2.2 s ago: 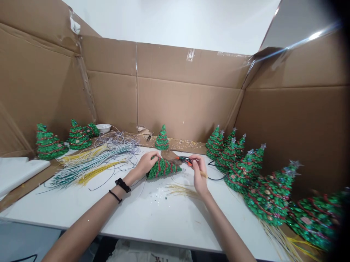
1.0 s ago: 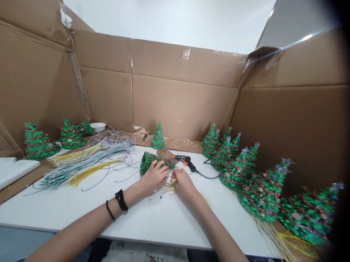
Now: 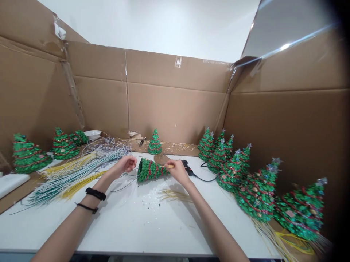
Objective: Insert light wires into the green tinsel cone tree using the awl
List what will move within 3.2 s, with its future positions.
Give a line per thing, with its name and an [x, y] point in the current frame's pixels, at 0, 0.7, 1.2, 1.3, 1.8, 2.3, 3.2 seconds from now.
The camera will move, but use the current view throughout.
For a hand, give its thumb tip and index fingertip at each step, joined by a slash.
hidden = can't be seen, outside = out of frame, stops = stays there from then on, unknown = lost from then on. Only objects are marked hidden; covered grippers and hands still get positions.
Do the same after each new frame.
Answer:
wooden-handled awl: [170, 167] [166, 171] [163, 173] stops
left hand: [135, 159]/[135, 163] [145, 170]/[147, 169] [145, 172]/[147, 170] [144, 173]/[147, 169] [142, 175]/[146, 170] [143, 174]/[146, 170] [144, 172]/[148, 168]
right hand: [167, 166]/[165, 168] [163, 169]/[161, 170] [163, 171]/[159, 172] [163, 171]/[159, 172] [161, 171]/[159, 174] [161, 170]/[159, 173] [164, 174]/[162, 174]

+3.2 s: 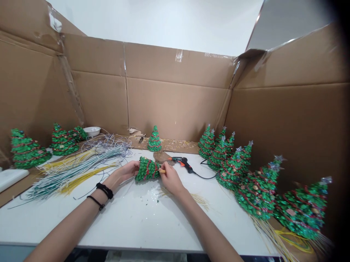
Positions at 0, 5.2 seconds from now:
green tinsel cone tree with red garland: [148, 170] [146, 177]
wooden-handled awl: [162, 171] [169, 170]
left hand: [143, 169]/[147, 165] [135, 179]/[137, 180]
right hand: [163, 171]/[161, 172] [171, 171]/[170, 174]

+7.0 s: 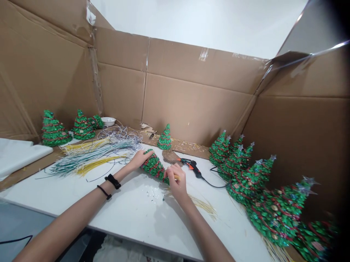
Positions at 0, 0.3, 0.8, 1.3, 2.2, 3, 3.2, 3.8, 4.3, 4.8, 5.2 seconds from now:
wooden-handled awl: [176, 177] [173, 179] [172, 177] [161, 185] [167, 170] [176, 177] [177, 179] [164, 170] [175, 170] [175, 174] [178, 170]
left hand: [154, 151]/[146, 157] [154, 152]/[148, 159] [153, 151]/[148, 159] [153, 151]/[148, 159] [153, 150]/[148, 158] [154, 151]/[148, 158] [154, 151]/[148, 158] [155, 152]/[149, 160] [154, 152]/[148, 158] [154, 150]/[148, 158] [154, 156]/[156, 160]
right hand: [169, 167]/[167, 179] [166, 168]/[164, 180] [163, 167]/[160, 179] [156, 176]/[157, 185] [158, 164]/[160, 177] [166, 168]/[171, 175] [167, 170]/[172, 177] [157, 167]/[158, 172] [168, 166]/[165, 173] [170, 166]/[166, 174] [171, 164]/[168, 172]

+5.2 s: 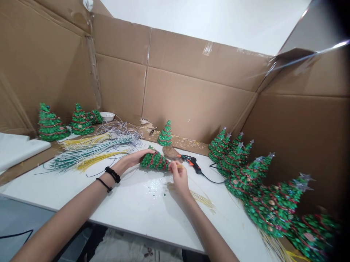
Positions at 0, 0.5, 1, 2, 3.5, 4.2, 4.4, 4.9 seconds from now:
green tinsel cone tree with red garland: [154, 162] [156, 162] [155, 164] [156, 166] [155, 166] [156, 166] [157, 165] [160, 167]
wooden-handled awl: [179, 167] [202, 167] [182, 170] [182, 163] hidden [170, 165] [171, 167] [175, 167]
left hand: [156, 152]/[157, 156] [155, 152]/[158, 155] [154, 156]/[156, 158] [157, 154]/[157, 159] [158, 148]/[158, 158] [159, 149]/[159, 156] [161, 149]/[162, 158] [164, 152]/[166, 161]
right hand: [173, 161]/[170, 169] [195, 158]/[187, 162] [183, 171]/[178, 170] [180, 162]/[177, 163] [169, 167]/[167, 171] [172, 167]/[166, 165] [173, 168]/[167, 164] [175, 168]/[168, 168]

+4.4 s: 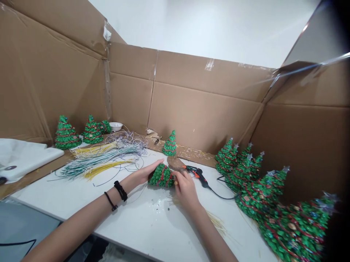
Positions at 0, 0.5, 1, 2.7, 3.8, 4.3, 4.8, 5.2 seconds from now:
wooden-handled awl: [175, 179] [179, 179] [183, 178] hidden hidden [188, 182] [185, 183] [183, 182]
left hand: [165, 159]/[166, 169] [168, 162]/[170, 172] [168, 162]/[171, 172] [174, 172]/[172, 180] [172, 173]/[173, 177] [171, 179]/[174, 179] [156, 183]/[163, 178] [164, 172]/[166, 177]
right hand: [178, 180]/[171, 175] [179, 180]/[172, 179] [180, 177]/[180, 182] [179, 177]/[176, 181] [179, 179]/[178, 182] [185, 180]/[184, 182] [183, 181]/[183, 183] [181, 179]/[181, 183]

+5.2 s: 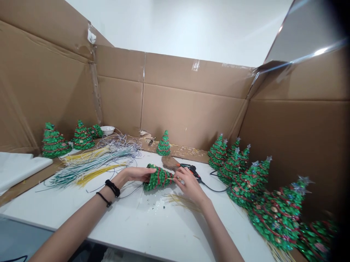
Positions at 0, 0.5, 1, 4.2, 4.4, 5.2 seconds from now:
left hand: [157, 171]/[160, 177] [159, 168]/[163, 177] [151, 175]/[149, 178] unknown

